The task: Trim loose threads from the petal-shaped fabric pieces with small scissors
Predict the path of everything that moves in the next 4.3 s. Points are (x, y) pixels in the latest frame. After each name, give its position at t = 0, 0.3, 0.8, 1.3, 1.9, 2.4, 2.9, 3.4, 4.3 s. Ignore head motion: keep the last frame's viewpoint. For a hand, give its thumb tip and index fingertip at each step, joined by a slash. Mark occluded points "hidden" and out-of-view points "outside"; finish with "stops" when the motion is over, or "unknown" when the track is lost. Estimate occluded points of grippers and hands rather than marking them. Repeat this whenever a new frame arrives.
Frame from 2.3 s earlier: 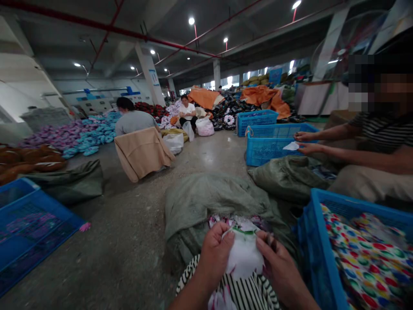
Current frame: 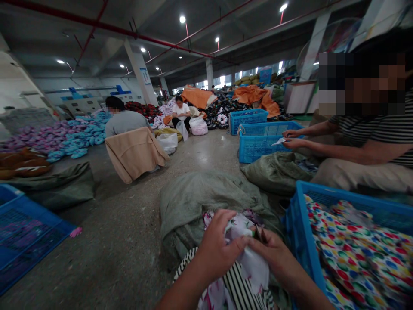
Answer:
small thread scissors: (260, 233) (267, 232) (270, 228) (270, 229) (262, 244) hidden hidden hidden (269, 226)
white and pink fabric petal piece: (248, 249) (242, 241) (243, 244) (236, 235) (240, 260) (240, 240) (245, 239) (236, 231) (237, 245)
left hand: (245, 239)/(242, 226) (234, 225)/(229, 234) (240, 232)/(237, 235) (229, 218)/(225, 220) (241, 243)/(240, 238) (233, 238)/(238, 241) (237, 245)/(245, 243) (232, 245)/(243, 244) (228, 234)/(231, 237)
right hand: (245, 236)/(245, 237) (254, 229)/(253, 223) (255, 225)/(255, 223) (261, 224)/(253, 230) (244, 236)/(250, 246) (246, 240)/(239, 233) (246, 237)/(244, 246) (253, 248)/(246, 250) (263, 227)/(255, 226)

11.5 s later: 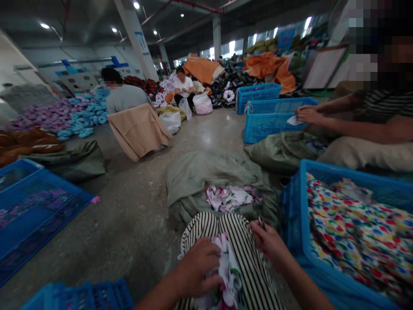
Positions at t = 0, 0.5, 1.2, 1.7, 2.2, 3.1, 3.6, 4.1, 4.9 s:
small thread scissors: (261, 224) (261, 225) (260, 227) (260, 221) (262, 221) (274, 217) hidden hidden hidden
white and pink fabric petal piece: hidden (229, 262) (238, 230) (242, 238) (242, 236) (225, 215) (229, 224) (228, 225) (248, 224)
left hand: (224, 288)/(224, 276) (227, 283)/(228, 268) (231, 226)/(234, 230) (232, 221)/(232, 221) (236, 220)/(235, 219) (217, 229)/(228, 229) (219, 237)/(229, 240) (218, 236)/(229, 239) (246, 221)/(236, 217)
right hand: (251, 224)/(251, 232) (240, 267)/(246, 269) (245, 227)/(244, 221) (245, 220)/(246, 225) (244, 217)/(247, 226) (264, 209)/(255, 221) (253, 225)/(248, 236) (260, 216)/(252, 229) (245, 211)/(247, 218)

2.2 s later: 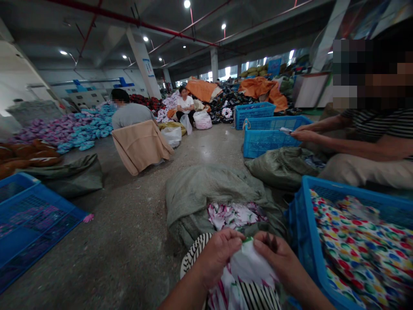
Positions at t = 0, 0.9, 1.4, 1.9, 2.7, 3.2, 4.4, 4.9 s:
small thread scissors: (272, 244) (284, 240) hidden hidden hidden (264, 240) hidden hidden
white and pink fabric petal piece: (252, 262) (234, 238) (237, 247) (238, 249) (257, 247) (244, 242) (241, 244) hidden
left hand: (246, 243)/(243, 242) (226, 254)/(238, 254) (229, 264)/(240, 267) (228, 262)/(240, 266) (255, 244)/(244, 239) (243, 233)/(243, 231) (229, 222)/(247, 232) unknown
right hand: (253, 240)/(256, 249) (273, 230)/(264, 243) (263, 249)/(259, 261) (270, 238)/(262, 254) (253, 232)/(255, 240) (247, 238)/(256, 246) (247, 235)/(249, 247) unknown

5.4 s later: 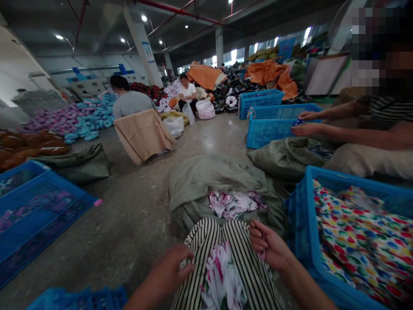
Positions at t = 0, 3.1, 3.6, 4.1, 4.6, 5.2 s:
small thread scissors: hidden hidden hidden (266, 250) (252, 240) (260, 236)
white and pink fabric petal piece: hidden hidden (233, 293) (236, 265) (230, 240) (242, 261)
left hand: (193, 268)/(193, 263) (199, 262)/(205, 258) outside/(232, 297) (229, 274)/(225, 262) (229, 233)/(225, 234) (233, 233)/(229, 237)
right hand: (253, 221)/(254, 226) (246, 236)/(253, 254) (246, 290)/(241, 280) (252, 251)/(253, 256) (239, 239)/(241, 236) (243, 240)/(243, 234)

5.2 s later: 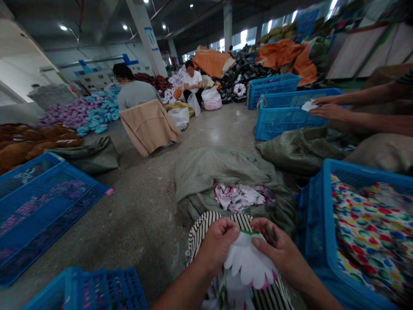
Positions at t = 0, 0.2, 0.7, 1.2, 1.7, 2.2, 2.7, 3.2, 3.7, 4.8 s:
small thread scissors: (270, 234) (270, 233) (270, 235) (274, 239) (267, 243) hidden hidden hidden (270, 224) hidden
white and pink fabric petal piece: (250, 259) (248, 250) (247, 250) (244, 241) (243, 232) (238, 244) (246, 255) (248, 259) (247, 254) (242, 240)
left hand: (240, 229)/(236, 233) (233, 224)/(233, 231) (241, 234)/(241, 237) (246, 245)/(238, 225) (244, 246)/(241, 222) (230, 226)/(232, 228) (238, 235)/(241, 238) (240, 238)/(241, 242) (231, 232)/(232, 232) (228, 221)/(228, 220)
right hand: (251, 237)/(251, 231) (254, 233)/(255, 239) (254, 235)/(257, 242) (256, 239)/(257, 243) (247, 240)/(246, 237) (262, 232)/(254, 227) (252, 236)/(240, 227) (251, 237)/(239, 232) (271, 219)/(256, 224) (264, 231)/(256, 225)

